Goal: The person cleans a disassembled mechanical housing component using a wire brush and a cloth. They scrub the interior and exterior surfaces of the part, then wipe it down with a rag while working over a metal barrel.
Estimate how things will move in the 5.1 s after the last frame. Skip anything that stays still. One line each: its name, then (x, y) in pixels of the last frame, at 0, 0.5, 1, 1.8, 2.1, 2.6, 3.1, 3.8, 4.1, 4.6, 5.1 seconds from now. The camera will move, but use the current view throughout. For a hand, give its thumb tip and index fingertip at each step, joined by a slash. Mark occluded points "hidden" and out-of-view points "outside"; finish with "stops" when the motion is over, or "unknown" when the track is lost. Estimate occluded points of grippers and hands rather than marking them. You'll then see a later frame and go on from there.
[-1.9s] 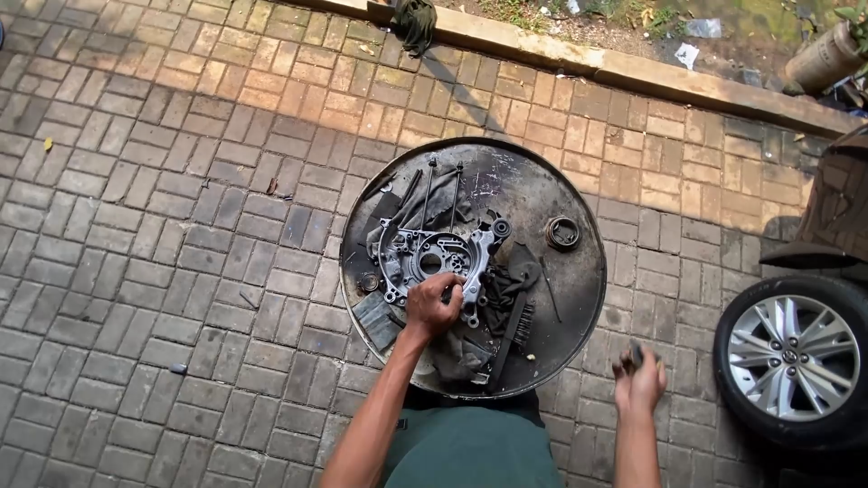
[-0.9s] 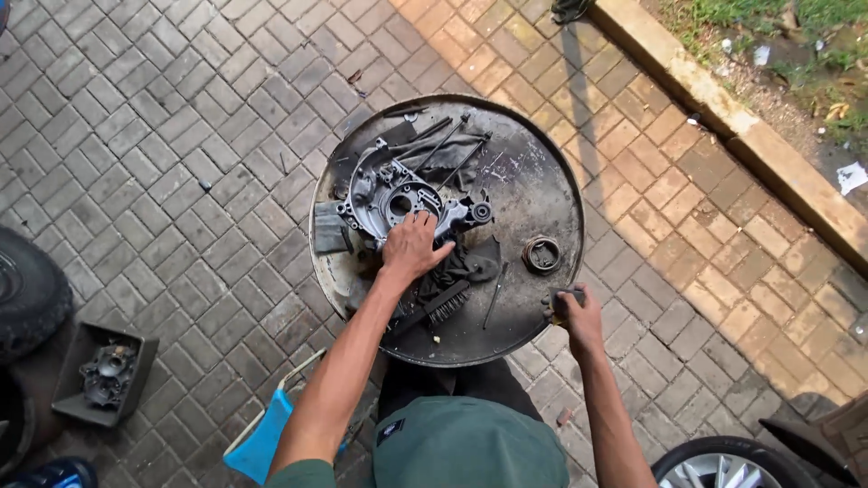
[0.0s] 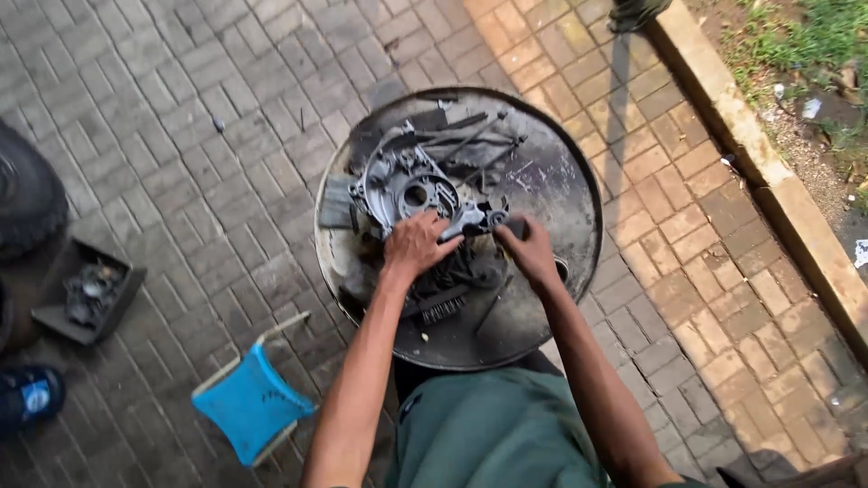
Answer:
dark abrasive scrubbing pad: (513, 228) (500, 219) (498, 210) (496, 206) (503, 223) (502, 219) (531, 213) (501, 219) stops
right hand: (493, 226)/(499, 228) (484, 218)/(495, 225) (480, 206)/(491, 217) (485, 200)/(490, 210) (490, 216)/(496, 225) (489, 217)/(495, 224) (510, 210)/(512, 206) (489, 219)/(494, 221) (488, 217)/(495, 223) (490, 215)/(496, 225) (485, 210)/(493, 218)

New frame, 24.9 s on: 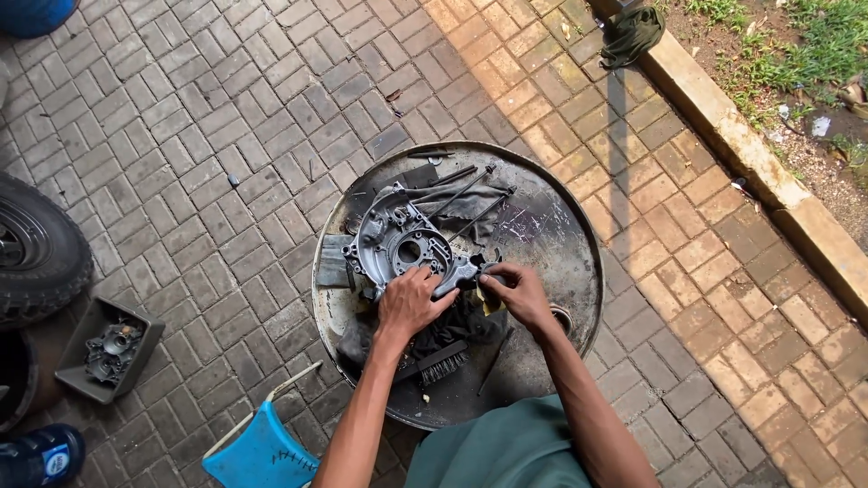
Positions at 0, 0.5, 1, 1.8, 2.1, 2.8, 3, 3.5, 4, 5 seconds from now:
dark abrasive scrubbing pad: (494, 285) (491, 277) (492, 261) (489, 255) stops
right hand: (484, 277)/(485, 274) (481, 269)/(482, 269) (481, 263)/(485, 266) (474, 258)/(477, 253) (469, 260)/(474, 256) (477, 265)/(481, 262) (470, 261)/(475, 257) (471, 260)/(477, 258) stops

